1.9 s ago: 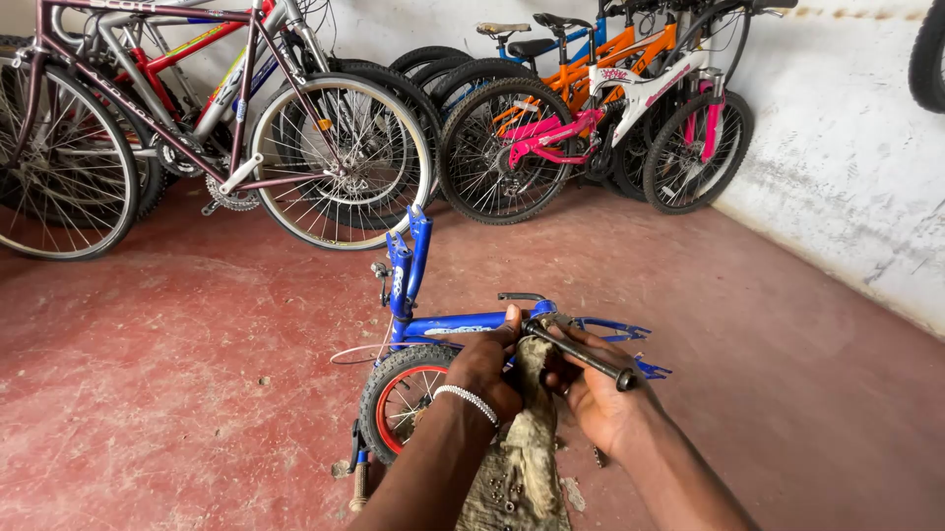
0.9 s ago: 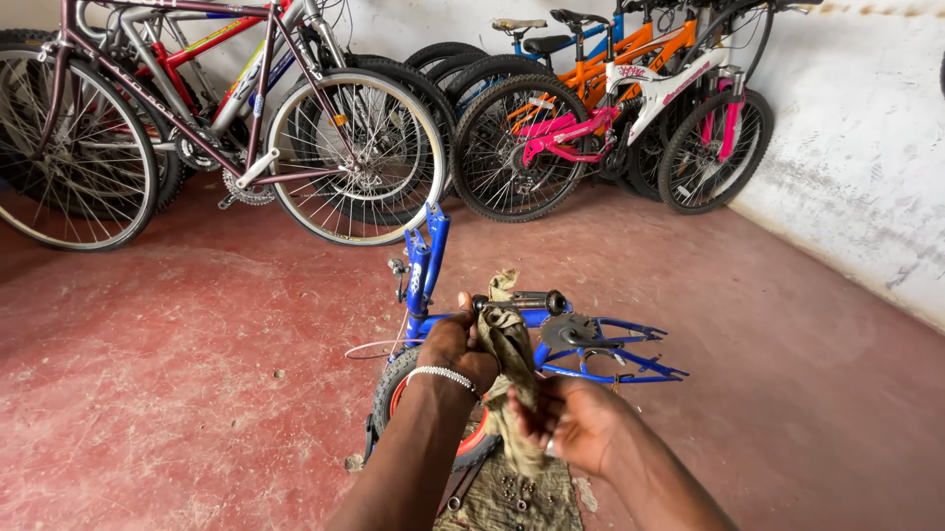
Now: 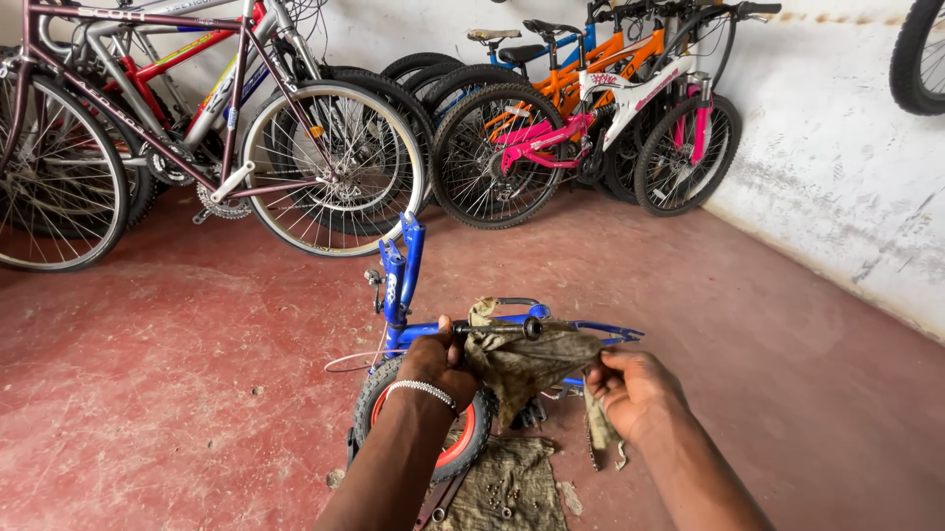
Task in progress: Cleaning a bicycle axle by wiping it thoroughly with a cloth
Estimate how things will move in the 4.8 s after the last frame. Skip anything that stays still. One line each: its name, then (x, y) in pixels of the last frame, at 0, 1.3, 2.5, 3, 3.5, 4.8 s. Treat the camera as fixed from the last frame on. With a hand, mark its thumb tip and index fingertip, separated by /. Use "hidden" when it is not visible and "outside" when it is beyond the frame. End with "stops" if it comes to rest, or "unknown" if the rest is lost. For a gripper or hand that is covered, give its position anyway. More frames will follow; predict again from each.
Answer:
dark metal bicycle axle: (498, 327) (502, 348) (520, 420) (506, 357) (516, 354) (546, 393)
stained beige wiping rag: (524, 361) (507, 434) (515, 457) (495, 464) (505, 474) (503, 431)
left hand: (447, 323)/(457, 326) (494, 315)/(483, 332) (525, 325)/(500, 349) (510, 317)/(503, 336) (524, 330)/(513, 346) (510, 319)/(522, 318)
right hand: (603, 351)/(609, 348) (506, 369)/(522, 330) (530, 367)/(521, 375) (520, 353)/(515, 358) (531, 354)/(529, 364) (533, 352)/(533, 344)

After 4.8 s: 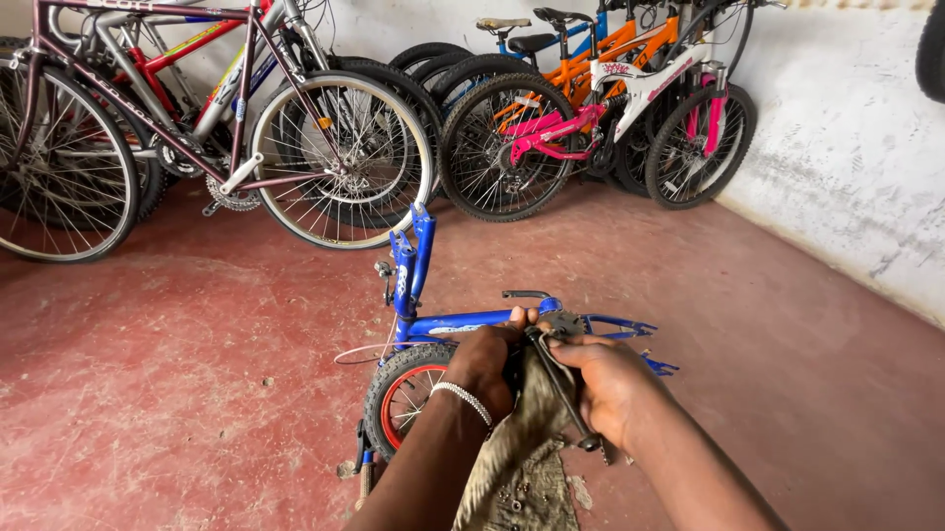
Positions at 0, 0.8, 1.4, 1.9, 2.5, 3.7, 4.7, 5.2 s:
dark metal bicycle axle: (561, 389) (523, 362) (555, 387) (548, 384) (536, 342) (567, 389) (532, 350) (550, 352)
stained beige wiping rag: (517, 428) (558, 434) (544, 439) (522, 439) (526, 441) (512, 443) (520, 452) (541, 451)
left hand: (524, 314)/(536, 313) (519, 313)/(532, 313) (525, 306)/(525, 320) (523, 306)/(510, 330) (524, 295)/(525, 310) (534, 303)/(545, 304) (533, 305)/(530, 318) (536, 316)/(544, 313)
right hand: (548, 348)/(548, 339) (565, 328)/(569, 328) (543, 343)/(532, 336) (537, 340)/(528, 332) (528, 344)/(531, 341) (543, 345)/(547, 337) (529, 362)/(533, 349) (541, 363)/(549, 340)

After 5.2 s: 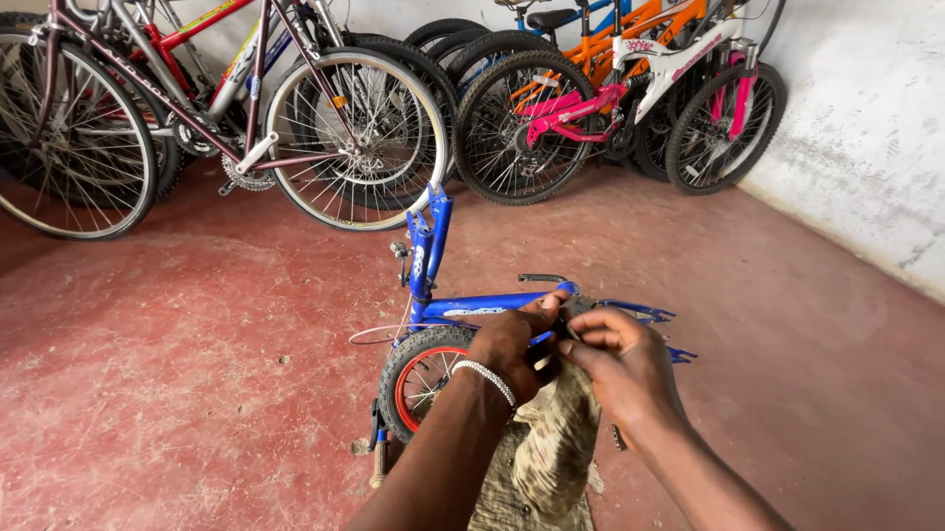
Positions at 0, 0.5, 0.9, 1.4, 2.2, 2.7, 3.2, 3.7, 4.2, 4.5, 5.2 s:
dark metal bicycle axle: (569, 336) (552, 330) (552, 355) (546, 413) (548, 366) (570, 363) (605, 335) (607, 354) (585, 349) (575, 352) (571, 314)
stained beige wiping rag: (558, 435) (547, 431) (546, 442) (548, 406) (559, 411) (562, 460) (602, 436) (587, 454) (583, 415) (587, 431) (545, 417)
left hand: (555, 299)/(563, 296) (544, 298)/(549, 288) (559, 302)/(551, 314) (538, 317)/(553, 313) (513, 295)/(536, 298) (564, 301)/(585, 325) (608, 406)/(586, 373) (595, 322)/(589, 369) (586, 327)/(591, 329) (559, 307)/(579, 323) (580, 355)/(586, 344)
right hand: (560, 347)/(568, 324) (557, 345)/(551, 329) (570, 349)/(556, 345) (570, 324)/(566, 323) (578, 328)/(564, 336) (575, 324)/(568, 345) (615, 313)/(602, 356) (595, 301)/(600, 341) (585, 320)/(567, 335) (594, 299)/(583, 342) (611, 312)/(603, 305)

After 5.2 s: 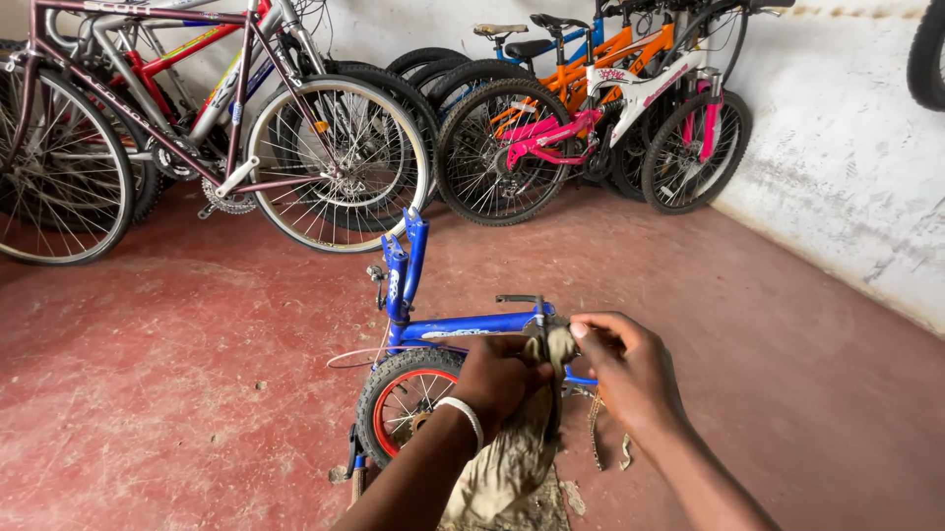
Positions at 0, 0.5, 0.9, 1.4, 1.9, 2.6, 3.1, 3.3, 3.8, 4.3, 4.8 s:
dark metal bicycle axle: (542, 332) (588, 372) (579, 349) (521, 328) (520, 336) (517, 365) (500, 355) (488, 340) (509, 322) (503, 347) (518, 335)
stained beige wiping rag: (517, 435) (532, 474) (493, 426) (525, 342) (501, 368) (492, 357) (490, 369) (489, 365) (506, 376) (509, 376) (545, 389)
left hand: (551, 372)/(557, 361) (589, 411)/(563, 415) (489, 342)/(481, 357) (494, 343)/(494, 339) (489, 318)/(504, 328) (478, 312)/(509, 320) (467, 307)/(453, 356) (463, 298)/(450, 346) (480, 356)/(493, 324) (489, 320)/(504, 327) (525, 331)/(537, 342)
right hand: (578, 329)/(572, 323) (580, 335)/(579, 361) (629, 313)/(620, 326) (579, 338)/(575, 335) (558, 353)/(556, 345) (534, 390)/(544, 382) (536, 353)/(522, 394) (535, 352)/(519, 395) (547, 355)/(557, 374) (537, 363)/(533, 414) (585, 375)/(578, 364)

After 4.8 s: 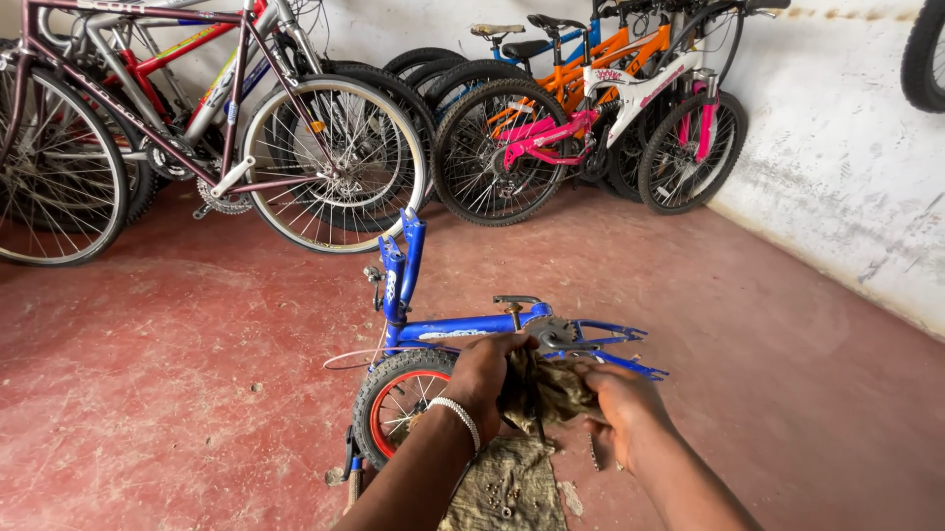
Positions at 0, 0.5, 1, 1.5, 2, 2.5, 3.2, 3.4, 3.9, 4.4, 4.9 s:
dark metal bicycle axle: (518, 336) (524, 336) (533, 366) (545, 377) (548, 384) (545, 384) (543, 368) (551, 367) (544, 370) (543, 384) (546, 382)
stained beige wiping rag: (546, 391) (612, 419) (595, 468) (588, 454) (583, 474) (582, 456) (584, 440) (584, 443) (573, 450) (605, 464) (591, 452)
left hand: (525, 333)/(538, 344) (525, 338)/(536, 344) (531, 379)/(535, 369) (529, 385)/(532, 379) (545, 404)/(536, 385) (541, 383)/(545, 391) (543, 371)/(537, 388) (549, 376)/(544, 383) (548, 381)/(544, 384) (545, 396)/(543, 398) (531, 391)/(542, 388)
right hand: (586, 377)/(578, 366) (676, 348)/(680, 379) (558, 347)/(561, 360) (562, 374)/(560, 359) (557, 360)/(555, 367) (562, 376)/(554, 361) (581, 356)/(577, 338) (575, 352)/(579, 341) (557, 360)/(564, 345) (555, 393)/(549, 373) (564, 390)/(553, 366)

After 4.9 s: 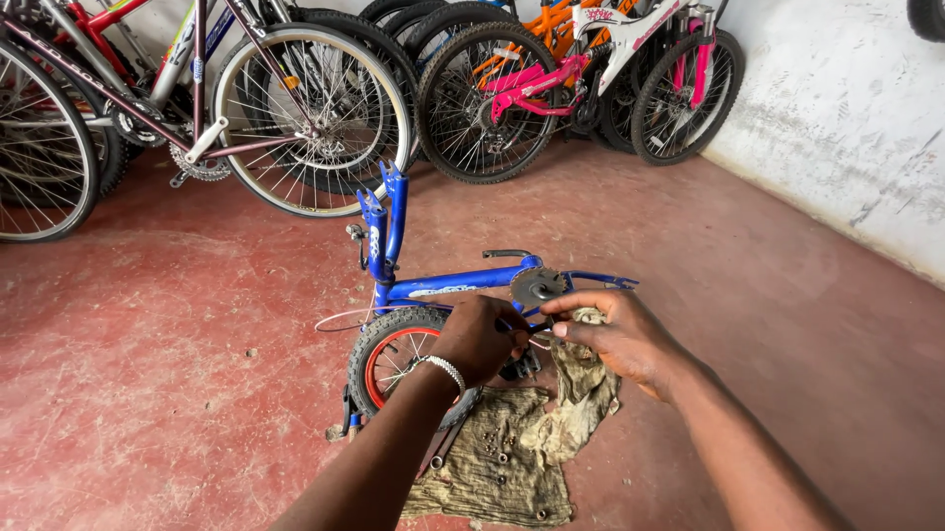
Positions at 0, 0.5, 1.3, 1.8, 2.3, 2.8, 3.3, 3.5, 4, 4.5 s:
stained beige wiping rag: (580, 391) (587, 413) (579, 401) (584, 416) (587, 405) (587, 414) (588, 407) stops
left hand: (520, 337)/(531, 333) (519, 337)/(534, 332) (522, 339)/(532, 331) (528, 355)/(526, 331) (533, 331)/(535, 323) (541, 357)/(524, 334) (533, 352)/(541, 352) (544, 345)/(522, 332) (542, 346)/(525, 342) (544, 340)/(537, 338)
right hand: (552, 333)/(541, 311) (550, 322)/(543, 313) (543, 330)/(540, 316) (531, 303)/(537, 354) (549, 326)/(550, 331) (548, 317)/(550, 334) (550, 317)/(553, 337) (540, 312)/(548, 333) (541, 311)/(550, 330) (547, 312)/(551, 325)

